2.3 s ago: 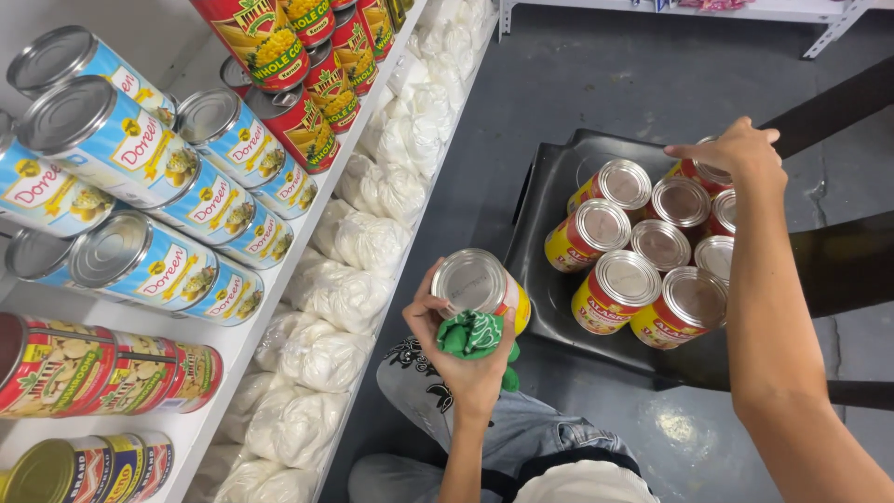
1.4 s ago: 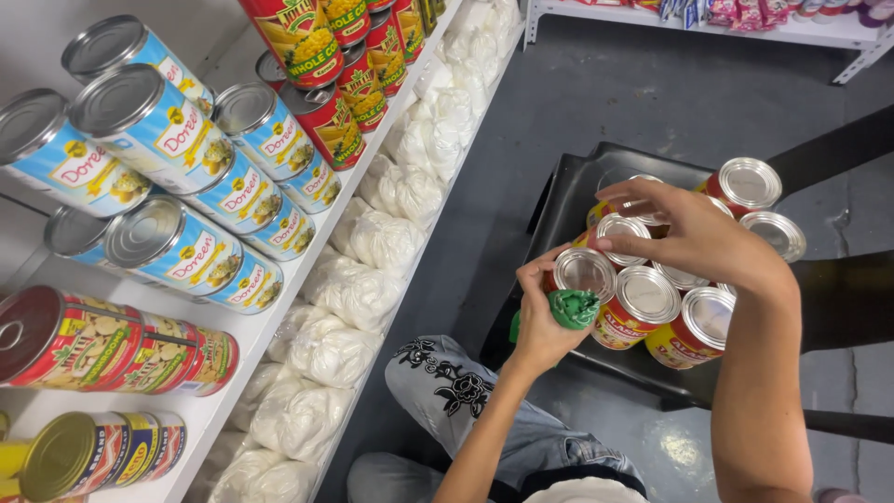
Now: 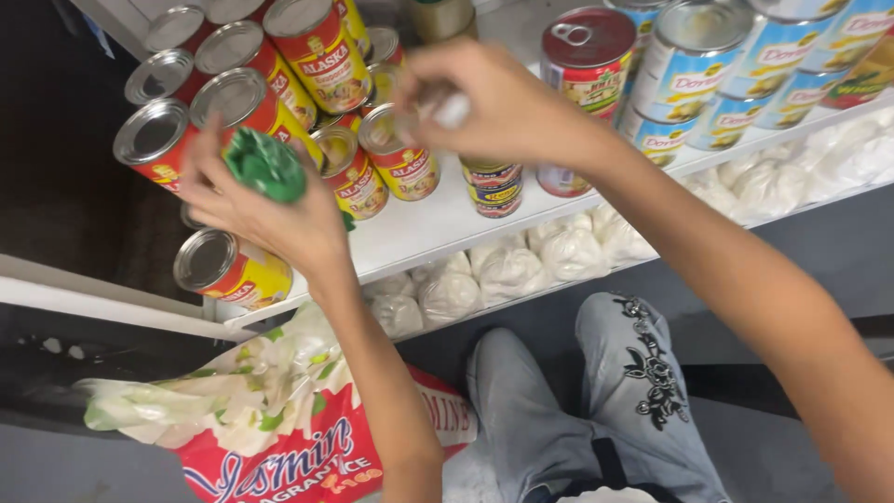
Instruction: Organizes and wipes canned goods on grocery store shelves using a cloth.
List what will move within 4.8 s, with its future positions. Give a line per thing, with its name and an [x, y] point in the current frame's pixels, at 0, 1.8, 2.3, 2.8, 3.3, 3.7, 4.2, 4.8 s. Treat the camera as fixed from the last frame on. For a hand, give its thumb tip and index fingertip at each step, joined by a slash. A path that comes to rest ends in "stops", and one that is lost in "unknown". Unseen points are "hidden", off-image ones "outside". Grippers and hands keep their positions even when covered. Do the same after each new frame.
green patterned cloth: [265, 165] [694, 335] [802, 330] [859, 299] [843, 298] outside outside outside
red and yellow Alaska can: [254, 123] [798, 254] outside outside outside outside outside hidden
left hand: [306, 148]/[232, 121] [727, 342]/[663, 302] [861, 335]/[830, 261] outside [879, 317]/[873, 252] outside outside outside
right hand: [410, 138]/[403, 105] outside outside outside outside outside outside outside

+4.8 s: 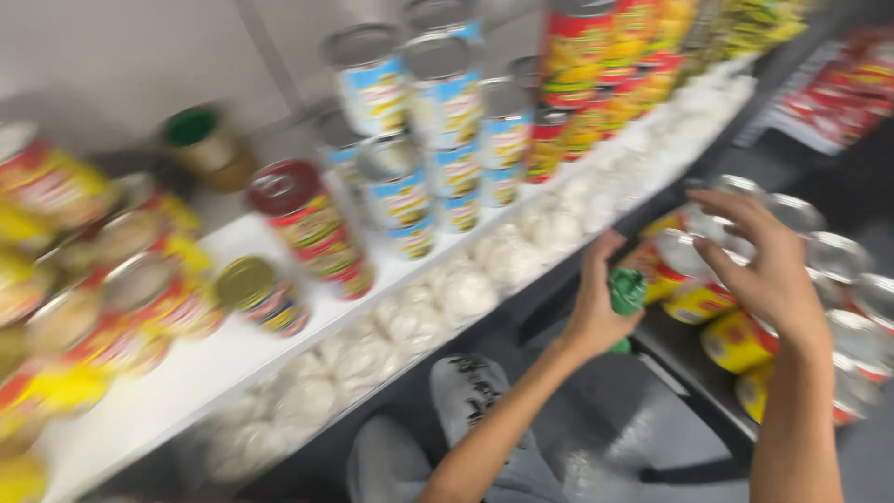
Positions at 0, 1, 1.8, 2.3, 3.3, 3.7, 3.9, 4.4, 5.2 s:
green patterned cloth: [624, 293] outside outside [159, 356] [557, 366] [628, 376] [646, 363] [573, 360] [558, 356]
red and yellow Alaska can: hidden [15, 197] outside [575, 335] [677, 309] stops
red and yellow Alaska can: hidden outside outside [136, 325] [576, 335] [661, 352] [698, 338] [814, 178] [798, 180]
left hand: [639, 300]/[620, 241] outside outside unknown
right hand: [690, 248]/[686, 196] outside outside [562, 376]/[623, 287] [665, 342]/[732, 332] [632, 423]/[656, 297] [693, 387]/[692, 278] [793, 180]/[843, 140] [782, 183]/[854, 135]

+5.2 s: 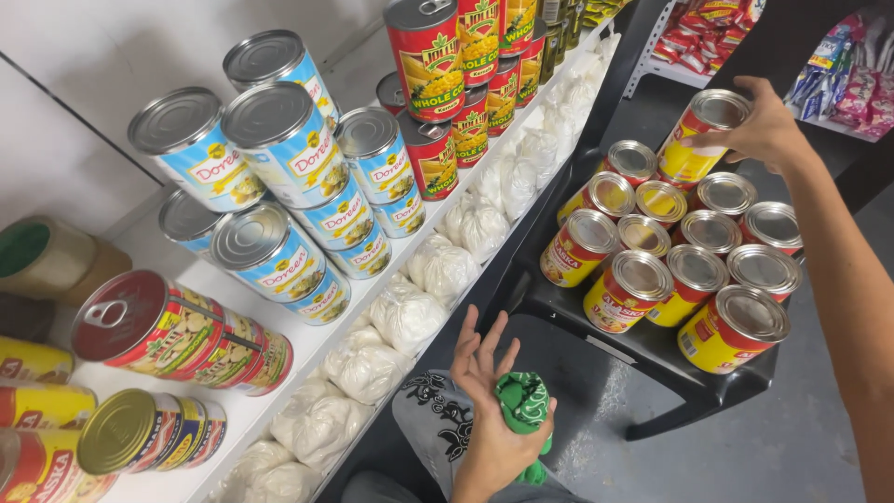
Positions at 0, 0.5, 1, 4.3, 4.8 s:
green patterned cloth: [524, 405] [410, 498] outside hidden hidden
red and yellow Alaska can: [703, 137] [691, 131] hidden [744, 102] [744, 102]
left hand: [554, 402]/[482, 333] [447, 467]/[339, 426] outside unknown
right hand: [689, 144]/[739, 83] [697, 136]/[733, 95] [280, 453]/[248, 427] [723, 204]/[783, 161] [725, 215]/[801, 145]

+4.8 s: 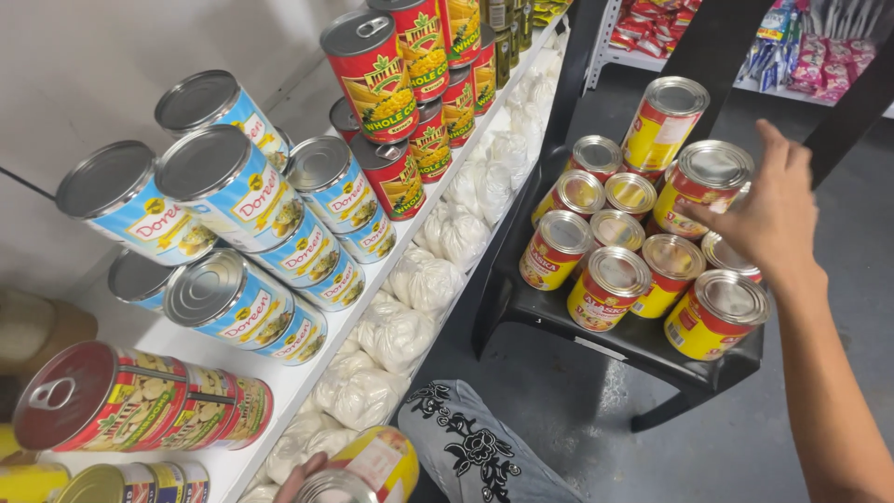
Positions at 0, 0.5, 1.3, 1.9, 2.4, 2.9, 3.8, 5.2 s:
green patterned cloth: hidden [509, 472] [460, 459] [456, 457] [444, 466] outside outside [468, 348]
red and yellow Alaska can: hidden [510, 433] [636, 169] [630, 171] [637, 167] hidden hidden [626, 155]
red and yellow Alaska can: outside outside outside outside outside outside outside [705, 230]
red and yellow Alaska can: outside outside outside outside outside outside outside [482, 345]
right hand: [679, 215]/[745, 139] [539, 459]/[487, 366] [631, 197]/[647, 121] [632, 196]/[651, 112] [637, 199]/[652, 109] [423, 313]/[394, 271] outside [681, 237]/[777, 175]

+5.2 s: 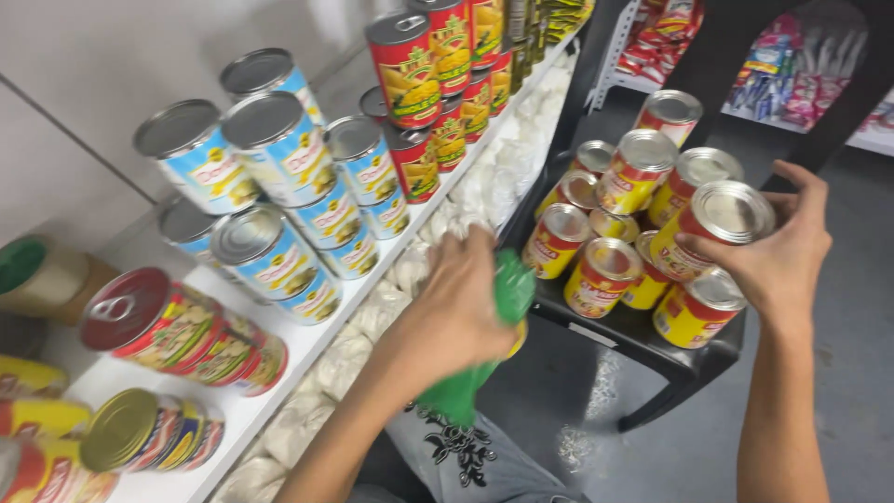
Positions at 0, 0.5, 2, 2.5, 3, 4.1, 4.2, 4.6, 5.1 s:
green patterned cloth: [489, 328] [643, 246] [222, 448] outside outside [587, 196] [592, 198] [597, 201] [499, 258]
red and yellow Alaska can: [710, 231] [715, 231] hidden hidden hidden [744, 234] stops
red and yellow Alaska can: [500, 328] [631, 216] hidden hidden hidden [669, 216] stops
red and yellow Alaska can: outside outside outside outside outside [590, 194] [597, 195] [601, 201] [594, 202]
left hand: [514, 325]/[483, 245] [684, 238]/[653, 132] [258, 430]/[223, 362] outside outside [612, 202]/[588, 126] [619, 204]/[592, 130] [612, 224]/[597, 141] [528, 272]/[488, 189]

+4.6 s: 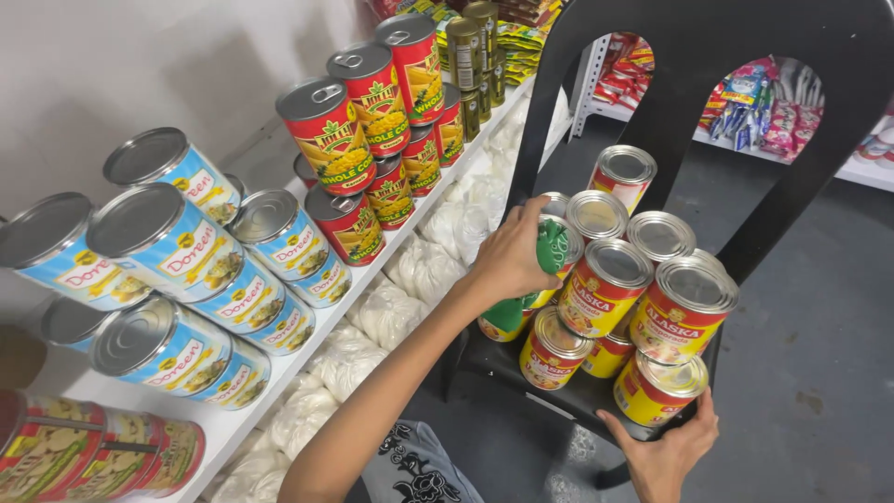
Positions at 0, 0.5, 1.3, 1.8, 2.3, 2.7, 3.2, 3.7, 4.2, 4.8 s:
green patterned cloth: [539, 260] [417, 329] outside outside outside outside outside outside outside [606, 480]
red and yellow Alaska can: [548, 257] [524, 257] stops
red and yellow Alaska can: outside outside outside outside outside outside outside outside outside [561, 470]
left hand: [555, 286]/[542, 196] [449, 345]/[407, 254] outside/[173, 488] outside outside outside outside outside outside outside
right hand: [603, 414]/[707, 391] [613, 419]/[707, 407] [648, 410]/[680, 405] [668, 396]/[659, 386] unknown

